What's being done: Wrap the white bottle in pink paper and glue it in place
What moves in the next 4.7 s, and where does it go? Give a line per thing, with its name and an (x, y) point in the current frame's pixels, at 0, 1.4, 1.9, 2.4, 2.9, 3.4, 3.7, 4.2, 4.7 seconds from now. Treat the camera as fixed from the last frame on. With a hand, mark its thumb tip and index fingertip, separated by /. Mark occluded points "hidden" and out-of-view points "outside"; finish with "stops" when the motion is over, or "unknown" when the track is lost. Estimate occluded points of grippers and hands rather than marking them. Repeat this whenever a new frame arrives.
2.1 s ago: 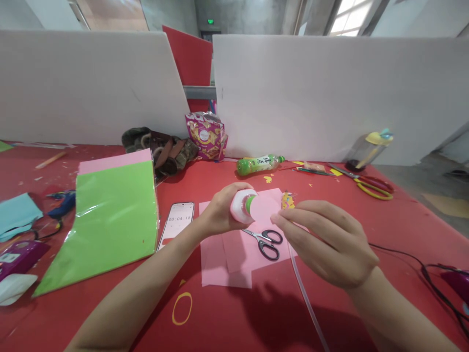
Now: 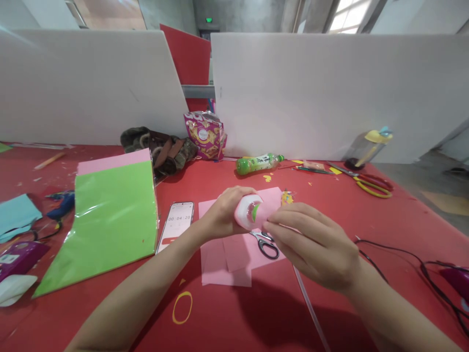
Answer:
white bottle wrapped in pink paper with green cap: (248, 211) (244, 208) (243, 208) (245, 209) (246, 211) (241, 208) (239, 206) (242, 209) (243, 211)
small pink paper circle: (265, 214) (262, 212) (260, 211) (261, 212) (262, 214) (256, 207) (253, 201) (259, 209) (261, 208)
right hand: (278, 230)/(269, 235) (290, 225)/(271, 222) (293, 227)/(275, 226) (281, 228)/(265, 224) (280, 228)/(263, 221) (282, 228)/(263, 221) (282, 229)/(263, 220) (279, 233)/(264, 222) (283, 231)/(270, 222)

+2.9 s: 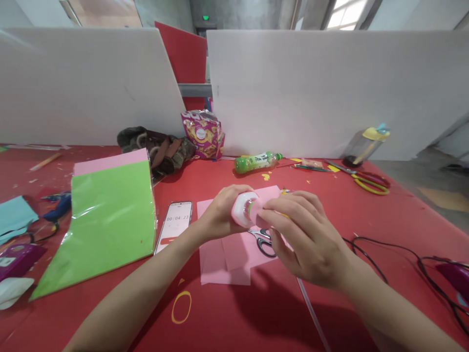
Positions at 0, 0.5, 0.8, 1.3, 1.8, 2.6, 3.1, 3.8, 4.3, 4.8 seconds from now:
white bottle wrapped in pink paper with green cap: (243, 209) (239, 206) (237, 204) (240, 208) (241, 209) (250, 215) (248, 214) (252, 219) stops
small pink paper circle: (259, 212) (253, 205) (250, 200) (256, 207) (257, 206) (271, 222) (265, 210) (271, 207) (272, 203) (270, 202)
left hand: (256, 226)/(255, 194) (253, 222)/(251, 191) (254, 222)/(249, 190) (255, 224)/(253, 191) (258, 225)/(254, 193) (263, 232)/(259, 199) (259, 233)/(257, 198) (265, 239)/(265, 203) (266, 241)/(272, 208) (264, 238)/(266, 203)
right hand: (277, 225)/(260, 220) (279, 226)/(260, 219) (279, 226)/(260, 218) (276, 230)/(261, 220) (280, 229)/(267, 220) (280, 229)/(271, 235) (280, 231)/(269, 227) (287, 226)/(274, 225) (283, 225)/(278, 223) (279, 225)/(273, 225)

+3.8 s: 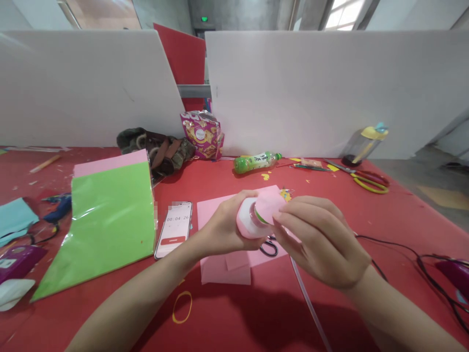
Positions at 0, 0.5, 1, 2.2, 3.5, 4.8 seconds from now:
white bottle wrapped in pink paper with green cap: (251, 218) (253, 219) (252, 217) (233, 201) (227, 181) (227, 180)
small pink paper circle: (270, 206) (270, 202) (269, 201) (242, 209) hidden hidden
black-handled scissors: (268, 247) (268, 247) (268, 247) (268, 247) (268, 247) (257, 243)
yellow hot glue gun: (286, 196) (286, 196) (286, 196) (286, 196) (291, 208) (305, 205)
left hand: (264, 238)/(264, 203) (265, 240)/(270, 207) (263, 237)/(264, 202) (235, 206)/(240, 189) (229, 205)/(232, 207) (232, 200)/(236, 201)
right hand: (285, 225)/(272, 224) (282, 223)/(276, 222) (278, 224)/(272, 223) (288, 218)/(289, 225) (304, 212)/(302, 215) (261, 229)/(260, 227)

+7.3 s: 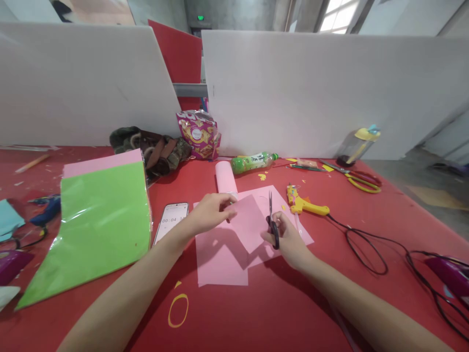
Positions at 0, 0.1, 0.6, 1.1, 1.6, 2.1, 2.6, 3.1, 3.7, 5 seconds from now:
black-handled scissors: (273, 223) (275, 224) (276, 223) (258, 240) stops
small pink paper sheet with cutout: (248, 221) (250, 217) (247, 194) (237, 185) (246, 189) (249, 191) (251, 192) (253, 192) (252, 192) (256, 199)
left hand: (234, 212)/(236, 209) (236, 209)/(236, 197) (240, 209)/(240, 198) (232, 198)/(228, 188) (240, 211)/(241, 191) (242, 211)/(243, 191) (243, 212)/(246, 190) (242, 212)/(246, 189) (242, 213)/(245, 191) (247, 221)/(251, 198)
right hand: (261, 233)/(277, 226) (262, 231)/(279, 225) (264, 230)/(279, 224) (257, 256)/(262, 243) (257, 253)/(263, 246) (261, 253)/(263, 247) (261, 251)/(263, 247) (255, 252)/(264, 244) (257, 255)/(266, 244) (263, 248)/(266, 247)

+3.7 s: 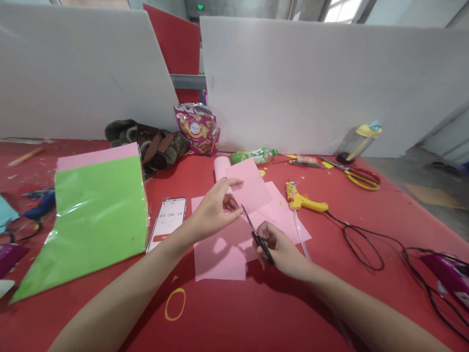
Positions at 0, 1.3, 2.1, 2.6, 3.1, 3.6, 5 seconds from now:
black-handled scissors: (256, 237) (259, 237) (259, 236) (259, 235) (255, 238) (262, 239) (263, 246)
small pink paper sheet with cutout: (251, 188) (255, 194) (255, 195) (256, 196) (248, 201) (250, 201) (254, 210)
left hand: (240, 208)/(243, 186) (245, 217)/(249, 193) (248, 218)/(251, 195) (248, 219)/(252, 196) (231, 201)/(234, 198) (234, 206)/(235, 199) (240, 209)/(242, 206)
right hand: (254, 250)/(264, 240) (261, 244)/(264, 242) (259, 243)/(265, 241) (256, 244)/(266, 240) (255, 248)/(263, 243) (265, 251)/(266, 243) (271, 254)/(267, 246)

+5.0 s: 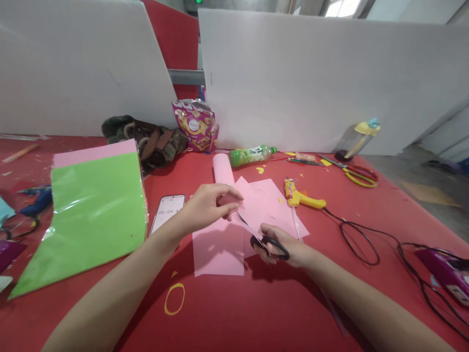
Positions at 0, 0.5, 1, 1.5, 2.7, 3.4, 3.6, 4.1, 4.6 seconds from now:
black-handled scissors: (262, 242) (263, 233) (262, 241) (262, 242) (264, 235) (264, 232) stops
small pink paper sheet with cutout: (253, 206) (253, 199) (253, 207) (255, 210) (256, 201) (257, 199) (258, 196) (259, 192) (255, 192)
left hand: (239, 205)/(241, 202) (241, 200)/(246, 195) (238, 207)/(246, 201) (236, 209)/(245, 202) (242, 203)/(250, 194) (242, 202)/(250, 185) (242, 203)/(250, 185) (246, 206)/(247, 180) (237, 198)/(240, 179)
right hand: (269, 249)/(265, 241) (277, 239)/(270, 247) (270, 248)/(259, 245) (269, 252)/(263, 245) (277, 241)/(267, 247) (274, 237)/(266, 241) (273, 236)/(267, 239) (270, 236)/(269, 235) (265, 238)/(269, 234)

